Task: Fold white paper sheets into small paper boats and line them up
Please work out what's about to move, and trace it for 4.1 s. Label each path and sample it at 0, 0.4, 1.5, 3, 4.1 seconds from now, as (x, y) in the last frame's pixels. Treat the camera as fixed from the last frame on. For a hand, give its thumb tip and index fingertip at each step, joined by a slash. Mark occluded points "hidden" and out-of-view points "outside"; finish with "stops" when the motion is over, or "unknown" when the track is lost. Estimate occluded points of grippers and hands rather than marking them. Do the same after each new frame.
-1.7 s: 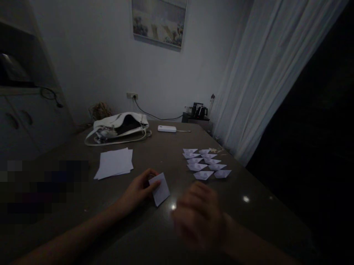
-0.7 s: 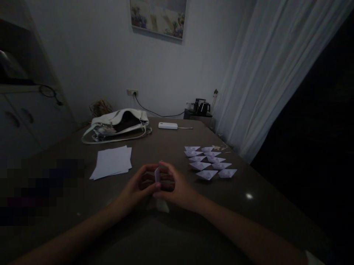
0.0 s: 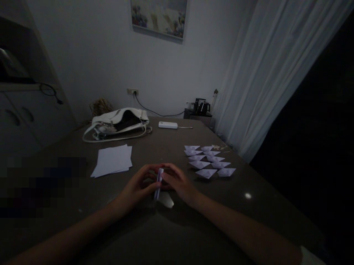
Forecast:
folded white paper sheet: (159, 183) (162, 183) (163, 191) (163, 191) (156, 192)
left hand: (161, 183)/(162, 170) (159, 177)/(161, 169) (153, 191)/(164, 186) (153, 190)/(163, 190) (143, 189)/(158, 180)
right hand: (161, 175)/(160, 168) (164, 179)/(163, 165) (165, 183)/(160, 180) (165, 183)/(159, 179) (160, 187)/(160, 180)

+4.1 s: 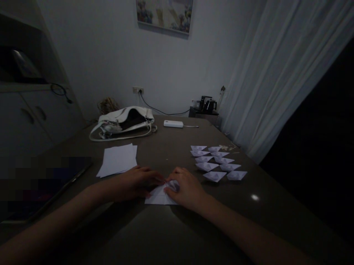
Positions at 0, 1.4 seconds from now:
left hand: (149, 192)/(164, 182) (148, 204)/(147, 196)

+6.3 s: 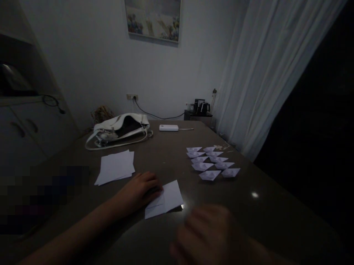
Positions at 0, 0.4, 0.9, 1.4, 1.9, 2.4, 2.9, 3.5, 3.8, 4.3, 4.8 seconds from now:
left hand: (159, 192)/(162, 191) (158, 202)/(164, 194) (157, 204)/(164, 195) (158, 202)/(164, 195) (157, 202)/(164, 201) (157, 202)/(164, 203) (156, 201)/(169, 200) (157, 201)/(169, 201) (158, 200)/(167, 201) stops

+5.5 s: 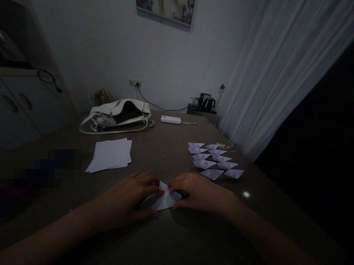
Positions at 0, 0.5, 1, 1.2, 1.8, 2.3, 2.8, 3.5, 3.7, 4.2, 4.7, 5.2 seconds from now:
folded white paper sheet: (164, 197) (164, 197) (162, 196) (161, 197) (160, 197) (161, 199) (160, 196) (163, 198) (158, 198) (161, 198) (162, 197) (163, 187)
left hand: (155, 213)/(165, 197) (155, 208)/(165, 199) (155, 204)/(160, 203) (153, 200)/(155, 205) (155, 191)/(155, 196) (155, 191)/(158, 196) (150, 193)/(152, 199) (158, 196)/(147, 198) (157, 194)/(146, 196) (153, 201)/(142, 199) (154, 195)/(153, 191) (156, 180)/(154, 175)
right hand: (174, 211)/(170, 197) (175, 206)/(170, 198) (167, 212)/(170, 199) (167, 207)/(168, 200) (162, 193)/(164, 193) (162, 193)/(163, 191) (163, 196)/(166, 195) (175, 195)/(170, 196) (160, 201)/(162, 197) (179, 201)/(180, 196) (169, 195)/(169, 182) (169, 184)/(168, 174)

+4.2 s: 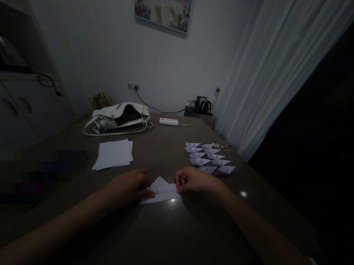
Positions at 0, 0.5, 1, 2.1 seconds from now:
folded white paper sheet: (161, 191) (162, 190) (162, 181) (160, 173)
left hand: (154, 193)/(144, 193) (155, 188)/(153, 185) (156, 175)/(155, 171) (158, 182)/(162, 167)
right hand: (177, 194)/(178, 189) (168, 188)/(168, 177) (168, 178)/(167, 171) (165, 181)/(162, 173)

